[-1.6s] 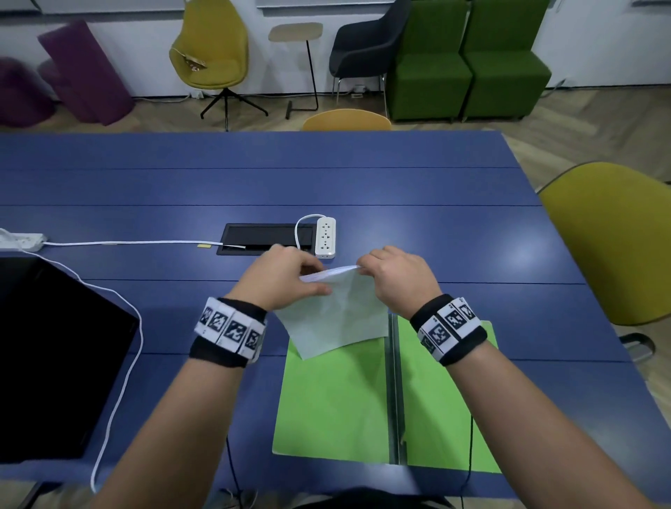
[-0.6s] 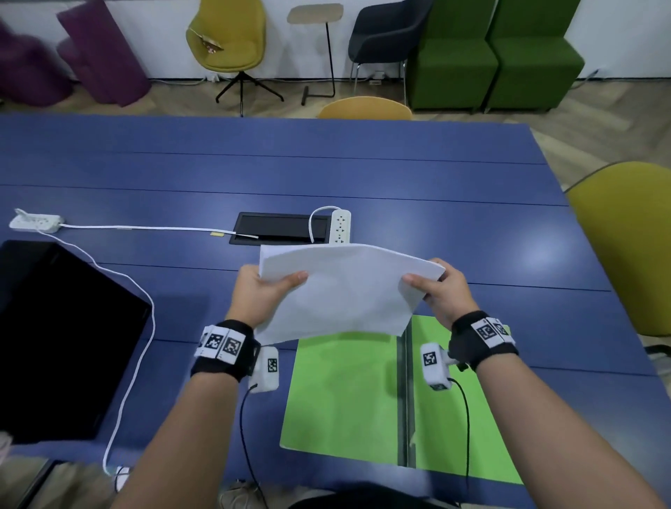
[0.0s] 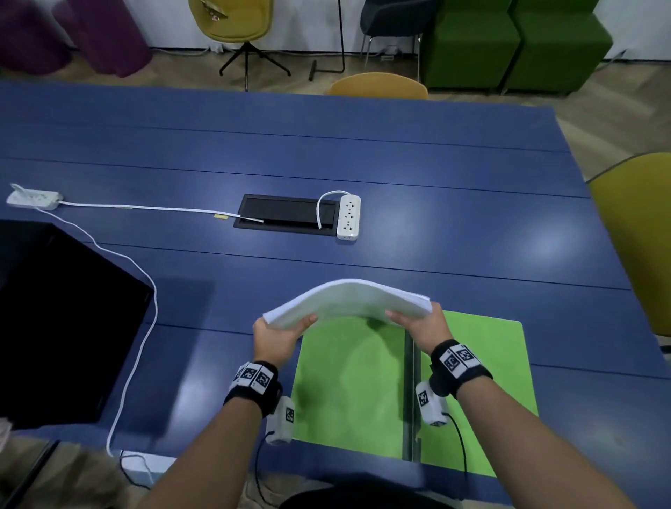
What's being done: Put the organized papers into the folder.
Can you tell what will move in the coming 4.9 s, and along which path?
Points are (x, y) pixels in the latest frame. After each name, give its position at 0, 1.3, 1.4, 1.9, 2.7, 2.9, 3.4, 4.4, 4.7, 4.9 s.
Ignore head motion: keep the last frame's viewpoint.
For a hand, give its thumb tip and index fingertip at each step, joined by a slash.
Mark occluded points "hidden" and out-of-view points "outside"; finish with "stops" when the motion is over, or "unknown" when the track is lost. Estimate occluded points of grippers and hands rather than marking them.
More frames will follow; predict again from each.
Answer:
stack of white papers: (348, 298) (337, 305) (341, 301) (365, 294) (363, 294) (368, 289) (382, 256) (390, 342) (398, 330) (423, 333)
left hand: (316, 316)/(300, 313) (310, 307)/(300, 313) (310, 309)/(299, 314) (310, 310)/(301, 315) (317, 301)/(315, 303) (325, 286)/(326, 280) (371, 243)/(351, 253) (375, 323)/(358, 328) (370, 315)/(362, 315) (374, 321)/(370, 316)
right hand: (388, 313)/(395, 304) (360, 296)/(359, 278) (326, 307)/(318, 278) (331, 303)/(307, 270) (437, 268)/(417, 263) (433, 258)/(417, 257) (430, 229)/(447, 199) (432, 337)/(436, 341) (444, 324)/(449, 331) (469, 327)/(477, 334)

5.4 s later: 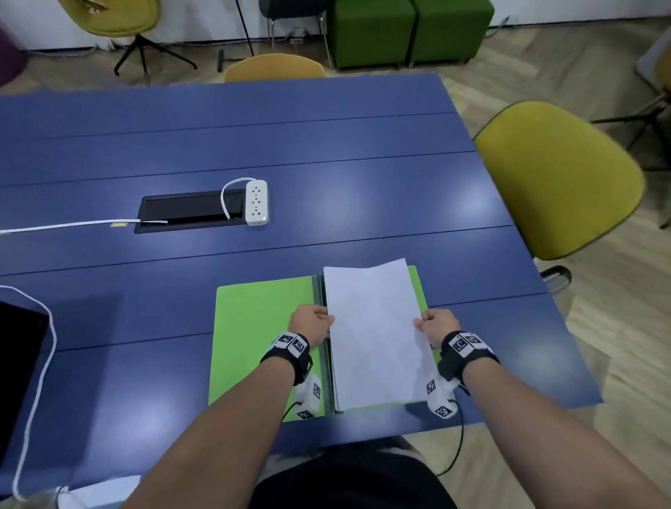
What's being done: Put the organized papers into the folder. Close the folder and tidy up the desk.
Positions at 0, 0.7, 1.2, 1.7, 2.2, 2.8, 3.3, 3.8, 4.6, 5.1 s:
stack of white papers: (377, 335) (390, 335) (390, 335) (389, 334) (391, 334) (393, 334) (389, 336) (389, 336) (389, 336) hidden
green folder: (318, 344) (318, 344) (318, 344) (318, 344) (318, 344) (318, 344) (318, 344) (318, 344) (350, 337) (381, 336)
left hand: (331, 319)/(328, 314) (338, 320)/(334, 316) (337, 320)/(331, 325) (337, 318)/(334, 322) (338, 317)/(333, 316) (342, 317)/(335, 333) (310, 314)/(309, 316) (244, 337)/(195, 345) (368, 280)/(348, 283) (364, 343)/(367, 309)
right hand: (418, 323)/(429, 328) (424, 323)/(430, 332) (424, 325)/(430, 336) (423, 325)/(431, 335) (423, 324)/(429, 327) (433, 325)/(432, 335) (402, 310)/(399, 304) (367, 330)/(363, 310) (364, 260)/(363, 265) (417, 296)/(420, 281)

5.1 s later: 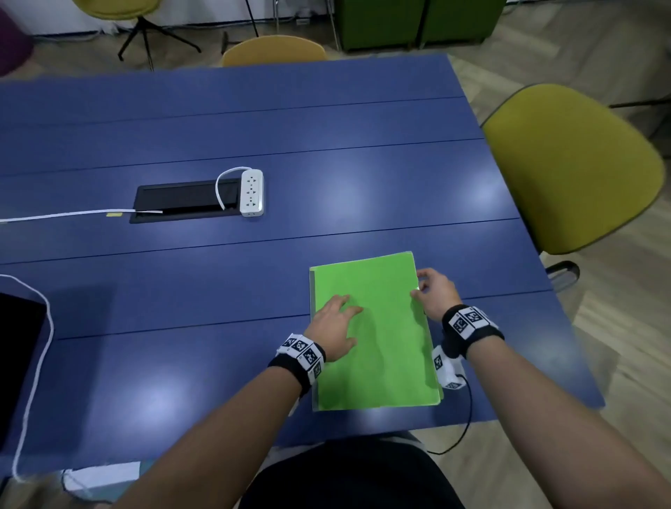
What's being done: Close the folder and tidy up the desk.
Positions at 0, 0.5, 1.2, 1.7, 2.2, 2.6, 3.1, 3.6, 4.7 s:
green folder: (374, 333) (354, 340) (354, 340) (354, 340) (354, 340) (354, 340) (353, 338) (326, 273) (315, 191)
left hand: (356, 339)/(360, 304) (342, 340)/(347, 306) (336, 331)/(336, 296) (332, 333)/(329, 294) (331, 326)/(312, 291) (325, 318)/(301, 316) (318, 324)/(309, 312) (289, 265)/(281, 257) (282, 214)/(274, 205)
right hand: (412, 292)/(416, 276) (398, 298)/(401, 283) (378, 310)/(386, 278) (364, 330)/(370, 290) (367, 324)/(373, 285) (370, 324)/(376, 292) (367, 325)/(383, 285) (377, 286)/(377, 279) (355, 199)/(358, 200)

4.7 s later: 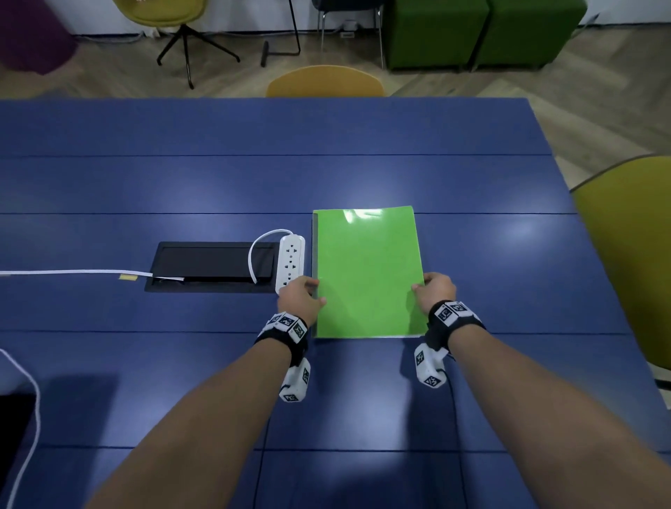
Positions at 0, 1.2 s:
left hand: (325, 299)/(316, 284) (338, 292)/(329, 269)
right hand: (418, 287)/(419, 286) (389, 292)/(396, 271)

